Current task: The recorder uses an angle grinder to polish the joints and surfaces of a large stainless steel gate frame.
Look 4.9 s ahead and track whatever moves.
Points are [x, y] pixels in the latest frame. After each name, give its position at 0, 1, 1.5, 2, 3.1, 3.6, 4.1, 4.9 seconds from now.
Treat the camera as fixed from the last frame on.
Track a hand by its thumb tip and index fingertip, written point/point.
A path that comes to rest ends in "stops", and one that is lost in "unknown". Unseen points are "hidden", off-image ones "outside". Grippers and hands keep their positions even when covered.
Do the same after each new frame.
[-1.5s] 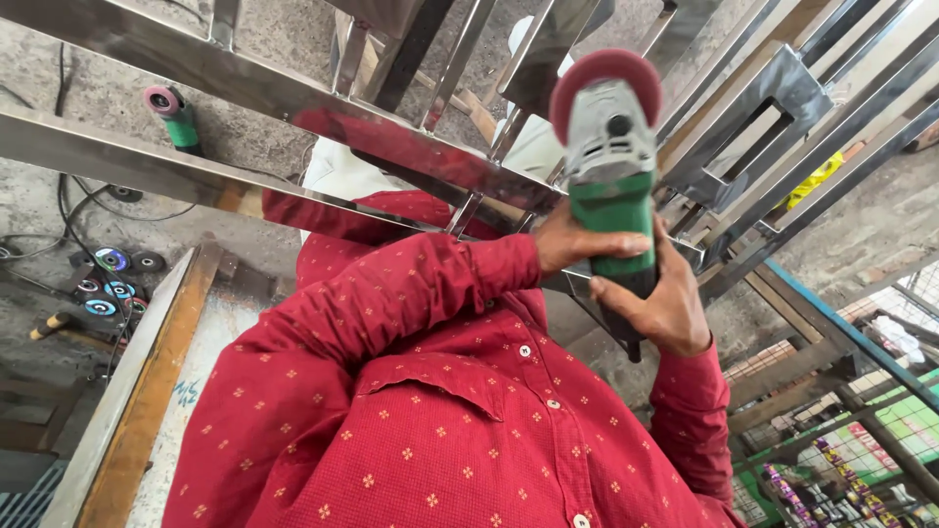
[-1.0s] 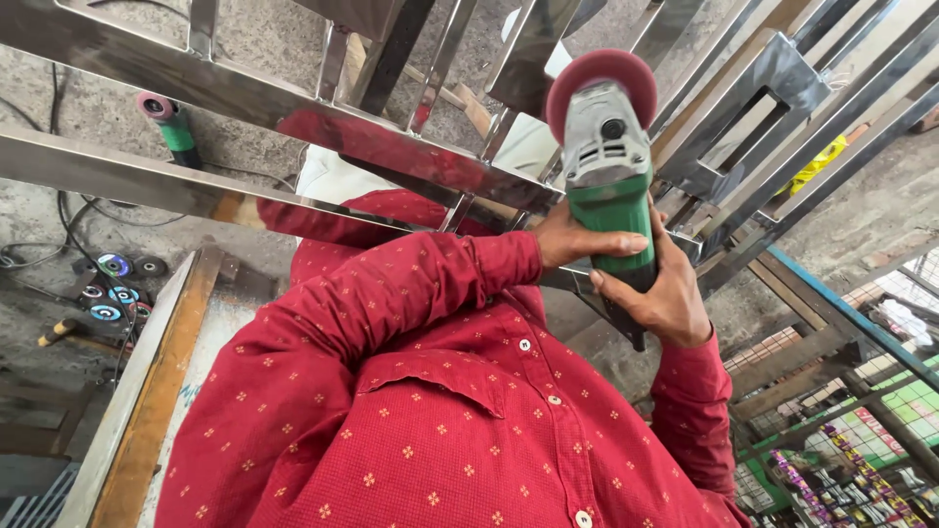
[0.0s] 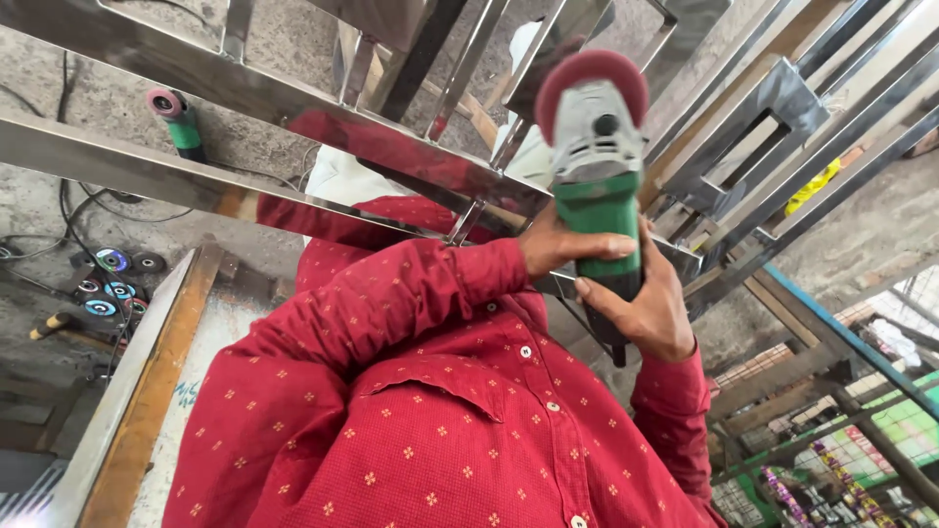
green angle grinder with red polishing disc: [597, 185] [583, 167] [563, 189] [619, 170] [565, 201] [605, 185] [593, 189] [595, 180]
left hand: [620, 243]/[633, 204] [612, 229]/[627, 199] [600, 251]/[608, 213] [639, 235]/[647, 208] [598, 262]/[613, 228] [623, 249]/[633, 211] [620, 253]/[630, 211] [617, 244]/[627, 208]
right hand: [582, 276]/[617, 205] [569, 271]/[600, 195] [567, 283]/[594, 213] [593, 275]/[609, 233] [565, 297]/[602, 213] [582, 280]/[611, 215] [579, 288]/[613, 211] [573, 281]/[607, 210]

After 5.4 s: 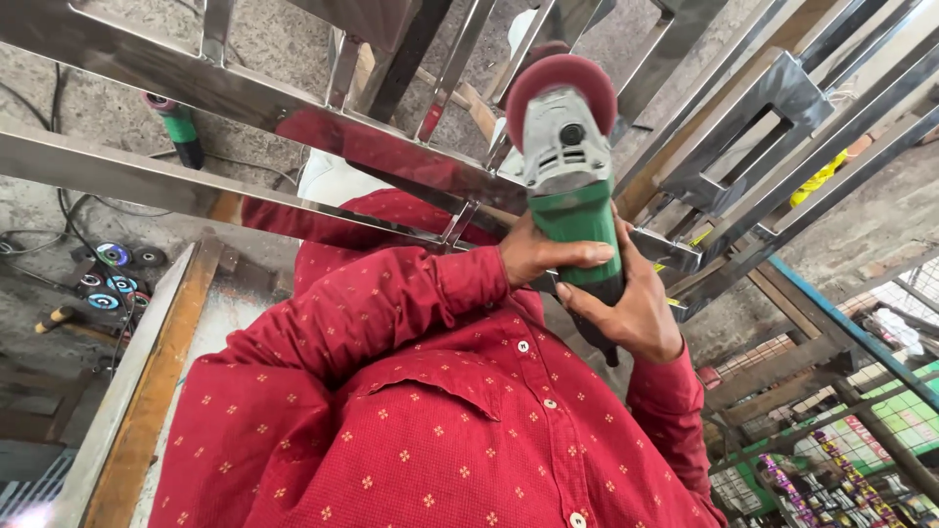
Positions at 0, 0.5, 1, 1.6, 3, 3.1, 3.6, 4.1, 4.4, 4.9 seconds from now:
green angle grinder with red polishing disc: [571, 191] [559, 195] [604, 170] [605, 172] [602, 182] [602, 183] [586, 184] [554, 203] [600, 190] [574, 212]
left hand: [598, 252]/[614, 215] [597, 256]/[612, 217] [622, 236]/[633, 204] [625, 237]/[638, 202] [626, 247]/[636, 210] [623, 248]/[633, 215] [614, 246]/[622, 206] [592, 258]/[600, 228] [626, 251]/[632, 221] [614, 254]/[613, 233]
right hand: [561, 290]/[603, 204] [563, 289]/[601, 209] [580, 274]/[611, 209] [580, 276]/[612, 207] [584, 284]/[616, 213] [584, 283]/[612, 219] [573, 283]/[607, 207] [556, 298]/[588, 219] [581, 292]/[597, 241] [576, 300]/[582, 242]

